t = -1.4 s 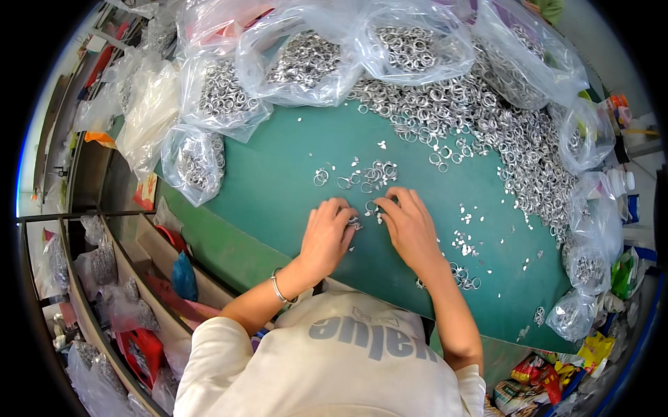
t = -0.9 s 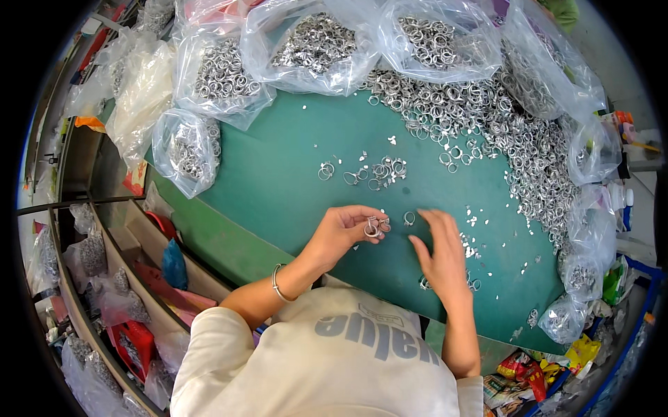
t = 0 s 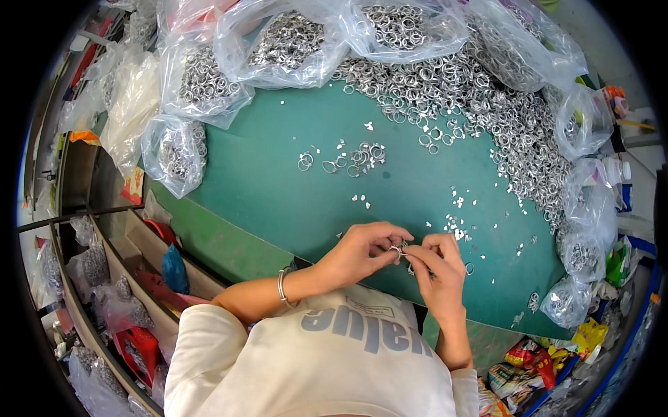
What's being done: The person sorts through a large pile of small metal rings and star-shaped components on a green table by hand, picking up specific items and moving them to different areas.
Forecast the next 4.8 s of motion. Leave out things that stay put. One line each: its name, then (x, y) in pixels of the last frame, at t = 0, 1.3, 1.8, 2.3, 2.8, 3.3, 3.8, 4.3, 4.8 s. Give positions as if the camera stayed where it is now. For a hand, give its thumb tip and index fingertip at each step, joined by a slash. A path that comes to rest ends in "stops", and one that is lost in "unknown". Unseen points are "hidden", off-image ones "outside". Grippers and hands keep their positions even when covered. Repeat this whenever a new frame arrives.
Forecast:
small handful of silver rings: (400, 250) (411, 241) (403, 253) (396, 247) (390, 241) (399, 241) hidden hidden hidden
left hand: (395, 254)/(409, 239) (396, 244)/(405, 233) (401, 253)/(410, 247) (400, 246)/(405, 242) (391, 241)/(398, 236) (398, 242)/(407, 237) (405, 267)/(430, 259) (347, 162)/(348, 145) (380, 174)/(386, 155)
right hand: (410, 258)/(410, 247) (418, 237)/(417, 228) (460, 261)/(460, 256) (444, 273)/(444, 268) (470, 268)/(471, 266) (557, 226)/(567, 218) (445, 273)/(455, 258) (397, 192)/(401, 173) (407, 171)/(405, 172)

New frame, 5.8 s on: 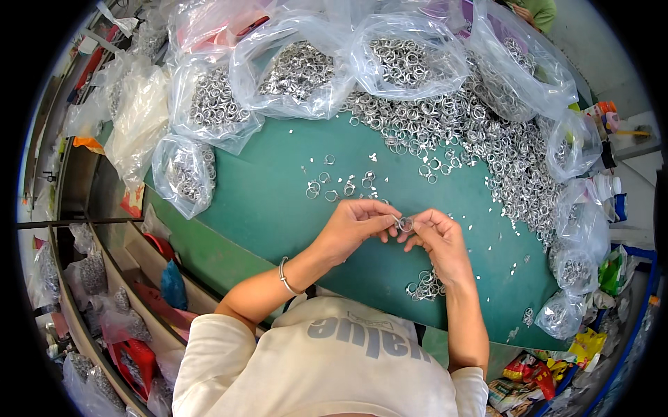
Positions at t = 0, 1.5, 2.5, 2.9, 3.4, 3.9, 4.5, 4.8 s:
silver metal ring: (404, 224) (462, 278) hidden hidden hidden hidden hidden hidden
small handful of silver rings: (322, 188) (322, 188) (322, 188) (322, 188) (319, 185) (338, 194) (311, 196) (318, 194)
left hand: (391, 220)/(396, 218) (463, 281)/(470, 273) (408, 250)/(413, 247) (361, 222)/(365, 212) (350, 203)/(356, 194) (335, 193)/(341, 180) (320, 205)/(320, 183) (320, 202)/(317, 186)
right hand: (413, 223)/(407, 226) (463, 285)/(461, 285) (564, 230)/(565, 223) (394, 195)/(393, 179) (403, 206)/(401, 196) (406, 207)/(404, 200) (361, 198)/(365, 192) (354, 201)/(349, 189)

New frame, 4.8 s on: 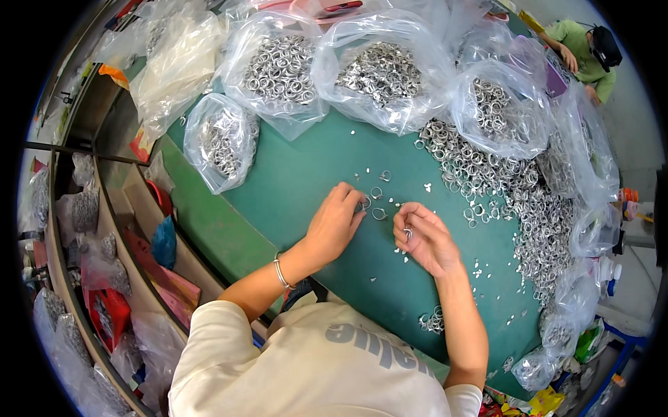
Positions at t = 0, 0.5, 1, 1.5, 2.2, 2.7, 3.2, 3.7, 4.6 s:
bunch of silver metal rings: (432, 320) (432, 320) (432, 320) (432, 320) (432, 320) (440, 315) (423, 318) (405, 313) (351, 313)
small handful of silver rings: (362, 205) (343, 199) (363, 201) (354, 200) (400, 277) hidden hidden hidden hidden
left hand: (361, 214)/(364, 197) (345, 194)/(352, 186) (364, 204)/(363, 192) (353, 204)/(359, 193) (395, 275)/(416, 272) (412, 315)/(440, 310) (392, 320)/(406, 317) (384, 299)/(398, 314) (375, 294)/(374, 306)
right hand: (402, 226)/(399, 213) (407, 205)/(406, 210) (383, 197)/(387, 193) (390, 177)/(390, 166) (479, 300)/(472, 297) (438, 317)/(458, 303) (412, 327)/(439, 309) (391, 324)/(410, 305) (360, 337)/(353, 329)

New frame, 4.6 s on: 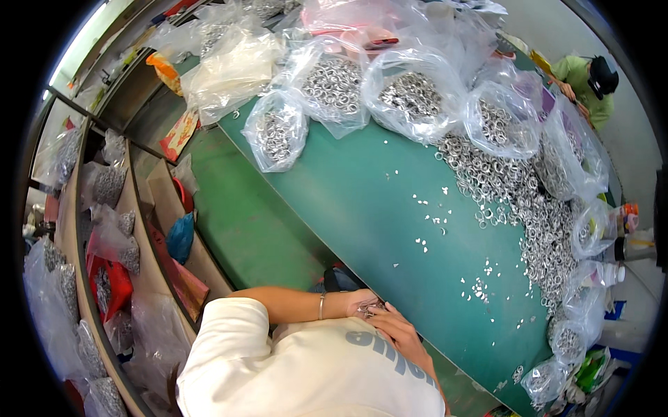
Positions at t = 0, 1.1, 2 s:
left hand: (392, 296)/(390, 307) (378, 280)/(381, 291) (580, 101)/(577, 108)
right hand: (377, 329)/(371, 319) (417, 292)/(406, 287) (467, 302)/(458, 297)

